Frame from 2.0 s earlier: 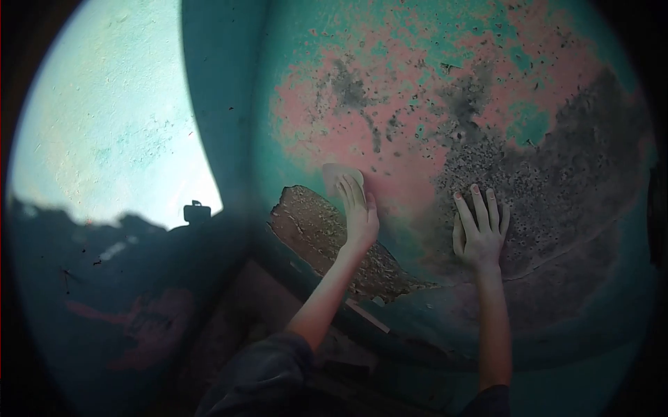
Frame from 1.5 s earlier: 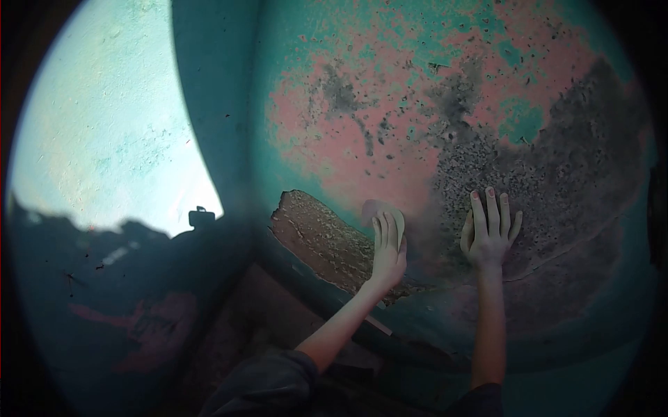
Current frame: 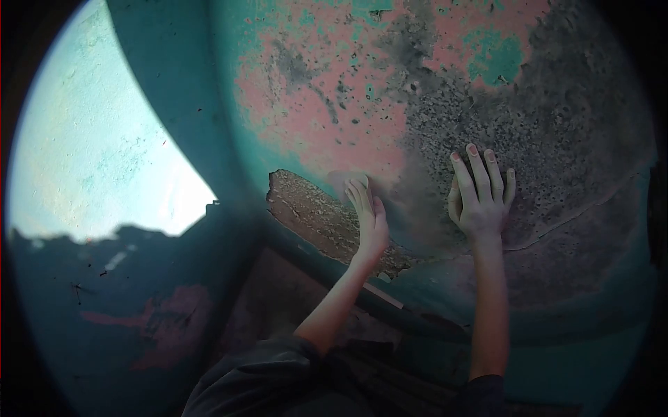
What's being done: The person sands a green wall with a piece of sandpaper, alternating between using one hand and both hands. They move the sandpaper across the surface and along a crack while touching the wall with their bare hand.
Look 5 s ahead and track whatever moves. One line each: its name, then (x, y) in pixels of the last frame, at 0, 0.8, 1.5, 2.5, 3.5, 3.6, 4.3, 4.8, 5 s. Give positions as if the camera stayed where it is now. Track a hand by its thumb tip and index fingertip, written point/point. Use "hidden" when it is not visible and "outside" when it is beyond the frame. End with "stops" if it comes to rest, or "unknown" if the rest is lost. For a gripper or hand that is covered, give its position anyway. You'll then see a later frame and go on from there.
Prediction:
folded piece of sandpaper: (350, 189) (334, 167) (323, 174) (258, 130) (374, 159) (408, 177) (450, 221) (455, 220) (531, 205)
left hand: (386, 202)/(362, 183) (359, 181)/(335, 162) (347, 180)/(326, 161) (278, 132)/(265, 117) (385, 193)/(383, 157) (410, 215)/(425, 186) (419, 216)/(443, 211) (427, 182)/(445, 151) (415, 171)/(433, 149)
right hand: (462, 181)/(455, 156) (461, 179)/(455, 156) (459, 181)/(453, 158) (352, 127)/(342, 99) (396, 200)/(393, 170) (412, 216)/(413, 188) (431, 238)/(458, 219) (426, 227)/(468, 210) (490, 189)/(540, 190)

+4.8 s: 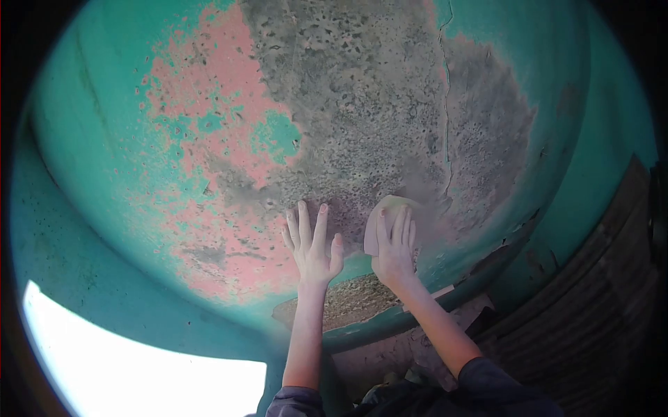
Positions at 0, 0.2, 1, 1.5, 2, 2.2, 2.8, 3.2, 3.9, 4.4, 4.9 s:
folded piece of sandpaper: (389, 224) (409, 163) (425, 174) (404, 211) (411, 198) (415, 191) (420, 194) (446, 186) (442, 205) (442, 179) (447, 169)
left hand: (339, 236)/(327, 208) (331, 233)/(324, 210) (328, 231)/(321, 209) (327, 232)/(319, 211) (326, 231)/(320, 211) (327, 230)/(320, 211) (342, 235)/(333, 210) (377, 237)/(368, 203) (410, 217)/(393, 192) (399, 220)/(383, 202) unknown
right hand: (381, 247)/(386, 211) (377, 189)/(402, 148) (393, 204)/(418, 162) (381, 233)/(400, 196) (381, 222)/(405, 182) (390, 219)/(411, 178) (396, 220)/(412, 180) (418, 208)/(442, 173) (423, 229)/(436, 192) (419, 209)/(436, 166) (427, 203)/(439, 155)

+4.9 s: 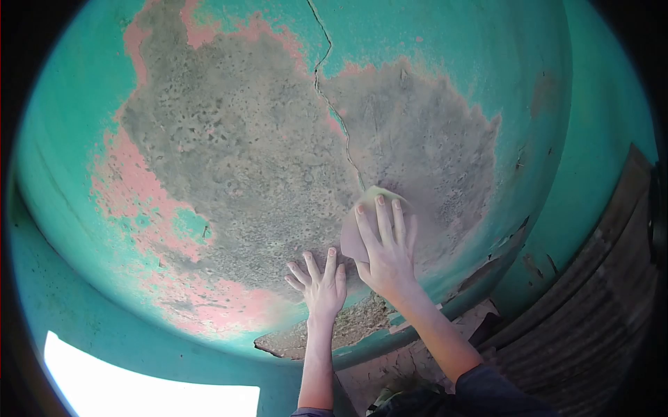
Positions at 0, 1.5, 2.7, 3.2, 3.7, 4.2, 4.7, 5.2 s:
folded piece of sandpaper: (376, 220) (353, 294) (375, 287) (411, 267) (406, 275) (407, 270) (432, 254) (448, 222)
right hand: (359, 257)/(359, 210) (331, 300)/(353, 282) (355, 297)/(372, 277) (390, 276)/(405, 258) (384, 289)/(399, 267) (389, 281)/(403, 263) (411, 259)/(429, 246) (424, 235)/(442, 215)

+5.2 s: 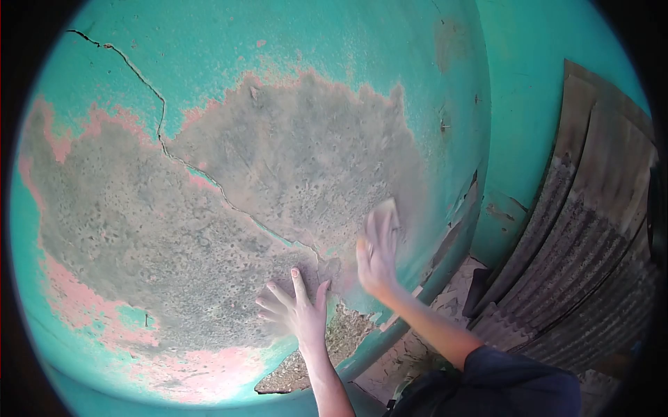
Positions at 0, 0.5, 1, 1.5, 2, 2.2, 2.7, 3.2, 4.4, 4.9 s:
folded piece of sandpaper: (381, 219) (370, 196) (310, 151) (248, 127) (234, 152) (201, 104) (225, 115) (244, 127) (259, 133) (211, 88)
left hand: (326, 286)/(291, 269) (326, 284)/(290, 268) (253, 241)/(202, 207) (196, 197)/(153, 160) (192, 202)/(152, 160) (192, 202)/(150, 161) (196, 201)/(152, 161) (196, 202)/(156, 162) (243, 208)/(169, 164) (246, 209)/(169, 164)
right hand: (359, 242)/(373, 214) (336, 233)/(362, 186) (304, 211)/(286, 147) (255, 191)/(217, 130) (241, 209)/(209, 151) (209, 164)/(177, 104) (224, 171)/(199, 122) (252, 175)/(219, 134) (264, 180)/(229, 138) (214, 148)/(180, 99)

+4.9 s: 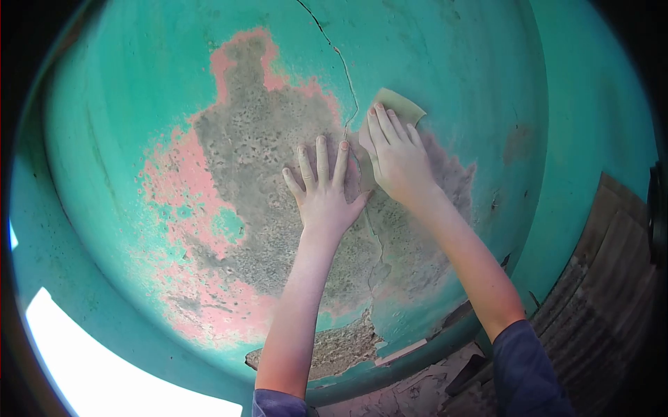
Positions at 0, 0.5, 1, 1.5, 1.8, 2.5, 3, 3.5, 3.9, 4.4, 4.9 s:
folded piece of sandpaper: (391, 121) (390, 133) (393, 159) (395, 147) (397, 155) (397, 144) (401, 125) (404, 126) (389, 121) (383, 111) (386, 146)
right hand: (376, 151)/(372, 115) (375, 164)/(373, 129) (381, 185)/(378, 151) (383, 170)/(381, 137) (389, 175)/(383, 142) (391, 168)/(383, 135) (392, 155)/(384, 121) (396, 153)/(386, 120) (385, 150)/(369, 115) (380, 142)/(366, 109) (382, 171)/(372, 137)

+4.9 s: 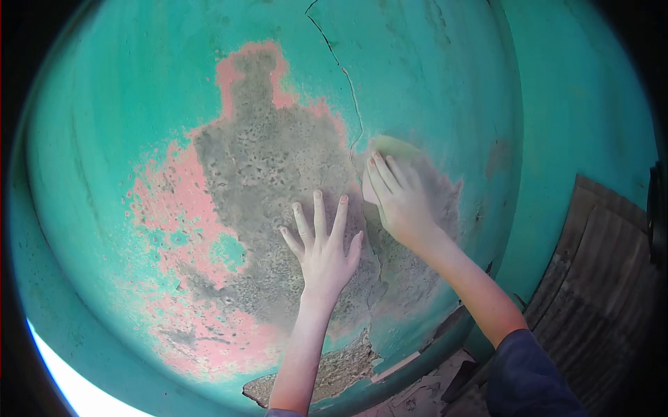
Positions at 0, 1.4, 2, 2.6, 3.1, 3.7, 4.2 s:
folded piece of sandpaper: (390, 167) (399, 155) (406, 139) (393, 204) (343, 254) (330, 323) (329, 328)
left hand: (357, 238)/(344, 199) (367, 216)/(343, 163) unknown
right hand: (386, 191)/(377, 159) (396, 182)/(384, 150) (400, 169)/(392, 136) (381, 228)/(376, 199) (331, 288)/(323, 253) (316, 341)/(316, 315) (314, 344)/(327, 318)

